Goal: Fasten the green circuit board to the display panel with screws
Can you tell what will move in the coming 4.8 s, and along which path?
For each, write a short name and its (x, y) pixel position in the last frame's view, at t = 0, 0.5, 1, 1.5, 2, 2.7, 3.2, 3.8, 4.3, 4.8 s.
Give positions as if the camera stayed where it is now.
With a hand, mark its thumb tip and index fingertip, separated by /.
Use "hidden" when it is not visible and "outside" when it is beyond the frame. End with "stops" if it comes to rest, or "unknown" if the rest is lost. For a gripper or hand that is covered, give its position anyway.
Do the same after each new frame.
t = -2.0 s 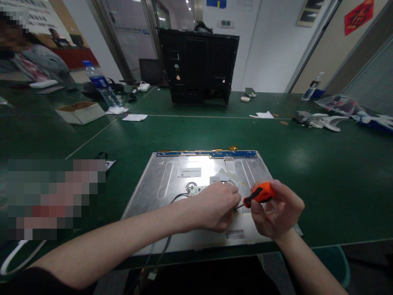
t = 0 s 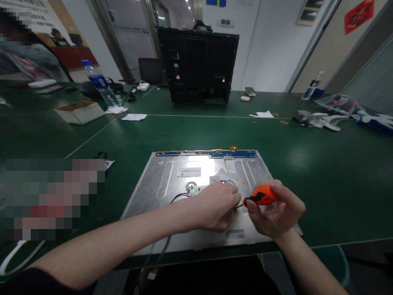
right hand: (248, 199)/(273, 186) (253, 203)/(272, 182) (246, 199)/(275, 187) (256, 202)/(270, 181) (249, 203)/(275, 188) (250, 199)/(277, 185) (256, 205)/(273, 186) (251, 204)/(275, 188) (250, 199)/(278, 187) (254, 206)/(273, 187)

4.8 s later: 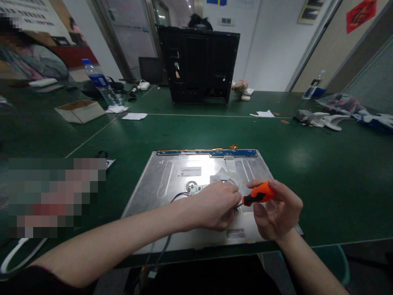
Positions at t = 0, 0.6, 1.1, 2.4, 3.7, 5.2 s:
right hand: (255, 205)/(274, 186) (248, 199)/(274, 185) (255, 200)/(277, 185) (249, 199)/(273, 186) (256, 201)/(275, 184) (249, 198)/(272, 186)

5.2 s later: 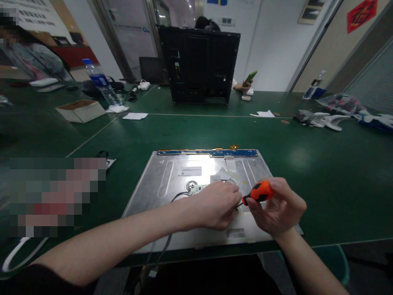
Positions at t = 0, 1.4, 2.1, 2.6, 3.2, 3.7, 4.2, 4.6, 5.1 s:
left hand: (232, 211)/(231, 210) (232, 211)/(234, 208) (231, 211)/(233, 211) (231, 211)/(237, 209) (229, 213)/(236, 209) (229, 213)/(237, 209) (228, 212)/(235, 210) (221, 214)/(229, 208) (238, 233)/(246, 230)
right hand: (249, 198)/(273, 186) (255, 200)/(274, 185) (250, 199)/(275, 184) (255, 202)/(273, 183) (252, 200)/(271, 184) (250, 197)/(264, 181) (249, 196)/(263, 180) stops

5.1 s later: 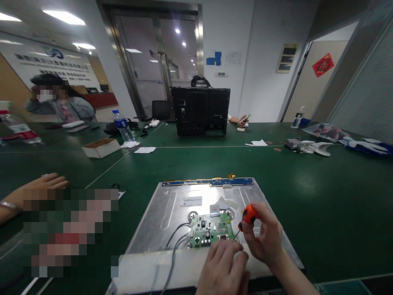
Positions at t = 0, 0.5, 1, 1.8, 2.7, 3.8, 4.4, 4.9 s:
left hand: (240, 266)/(247, 262) (248, 270)/(251, 259) outside/(248, 256) (244, 291)/(247, 256) (242, 286)/(241, 255) (237, 284)/(243, 257) stops
right hand: (246, 221)/(250, 205) (245, 221)/(251, 204) (246, 223)/(251, 204) (243, 218)/(254, 201) (238, 218)/(240, 208) (245, 221)/(249, 206) (240, 221)/(246, 208) (239, 228)/(247, 211)

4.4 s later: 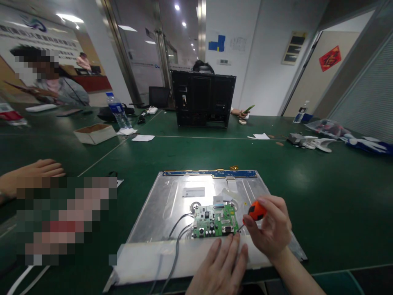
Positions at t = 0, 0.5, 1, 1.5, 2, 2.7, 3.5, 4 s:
orange and black screwdriver: (254, 212) (255, 214) (254, 212) (256, 209) (254, 202) (256, 203) (252, 200) (254, 203)
right hand: (249, 214)/(257, 201) (247, 221)/(259, 204) (251, 217)/(264, 204) (251, 211)/(262, 197) (249, 203)/(256, 191) (250, 203)/(250, 191) (248, 203)/(246, 185) (251, 206)/(247, 188)

